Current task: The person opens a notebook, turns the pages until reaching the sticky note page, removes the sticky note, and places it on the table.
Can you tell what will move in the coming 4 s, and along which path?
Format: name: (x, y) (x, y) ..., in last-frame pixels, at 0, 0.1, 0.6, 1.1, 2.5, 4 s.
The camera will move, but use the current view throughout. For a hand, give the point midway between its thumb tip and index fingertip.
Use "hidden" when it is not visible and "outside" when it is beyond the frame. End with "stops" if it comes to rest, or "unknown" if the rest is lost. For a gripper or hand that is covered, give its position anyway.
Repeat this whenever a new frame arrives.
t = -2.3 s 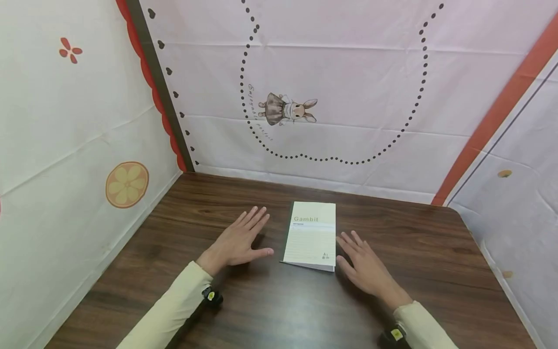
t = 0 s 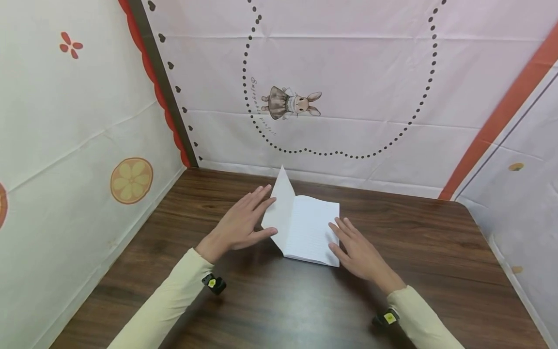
left hand: (273, 214) (269, 214) (251, 220) (248, 230) (248, 237) (323, 255)
right hand: (326, 235) (326, 236) (319, 244) (321, 247) (326, 251) (325, 250)

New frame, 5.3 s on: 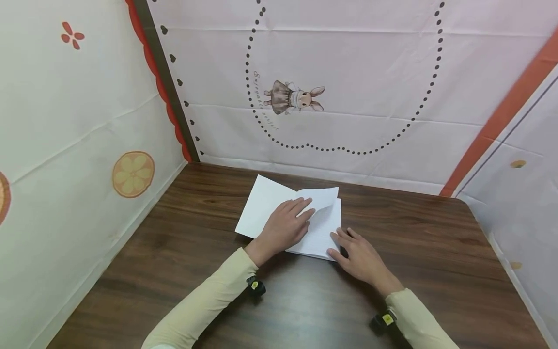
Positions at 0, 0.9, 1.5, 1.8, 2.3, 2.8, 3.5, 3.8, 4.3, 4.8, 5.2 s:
left hand: (308, 217) (260, 212) (244, 221) (241, 226) (251, 223) (248, 229) (248, 231) unknown

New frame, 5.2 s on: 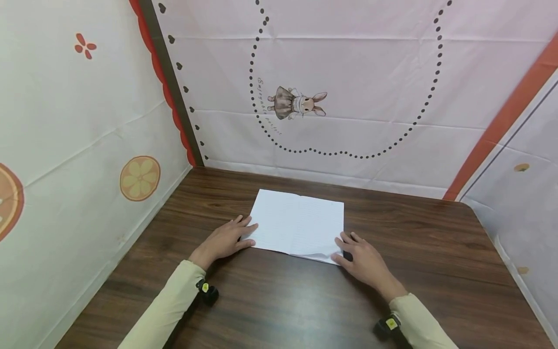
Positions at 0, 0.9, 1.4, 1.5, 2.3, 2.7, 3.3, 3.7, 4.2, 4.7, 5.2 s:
left hand: (252, 234) (300, 236) (324, 253) (326, 254) (324, 248) (320, 238) (292, 216) (258, 220) (247, 231) (261, 233) (259, 235)

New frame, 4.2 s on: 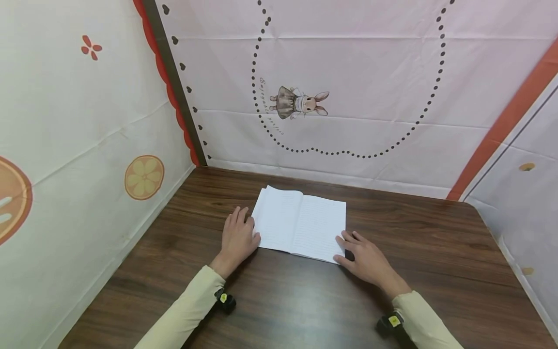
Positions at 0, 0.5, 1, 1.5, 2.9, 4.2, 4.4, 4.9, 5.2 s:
left hand: (249, 229) (263, 232) (261, 234) (259, 234) (260, 233) (329, 253) (329, 252) (327, 248) (321, 238)

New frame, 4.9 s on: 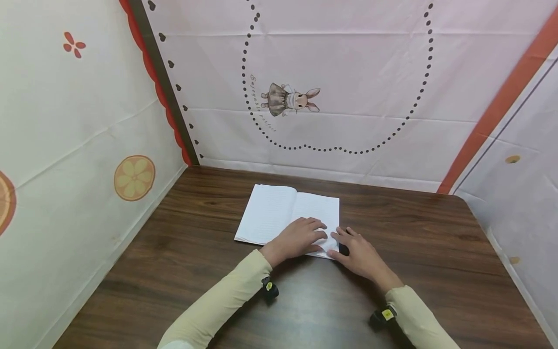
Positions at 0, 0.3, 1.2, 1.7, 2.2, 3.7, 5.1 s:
left hand: (321, 244) (315, 234) (273, 214) (251, 226) (247, 234) unknown

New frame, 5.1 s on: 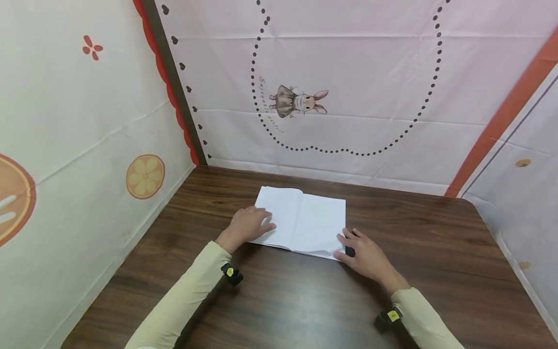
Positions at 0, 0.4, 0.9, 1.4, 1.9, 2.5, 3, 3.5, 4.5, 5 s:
left hand: (270, 222) (305, 221) (326, 250) (330, 249) (326, 240) (299, 220) (272, 220) (255, 229) (262, 230) (260, 231)

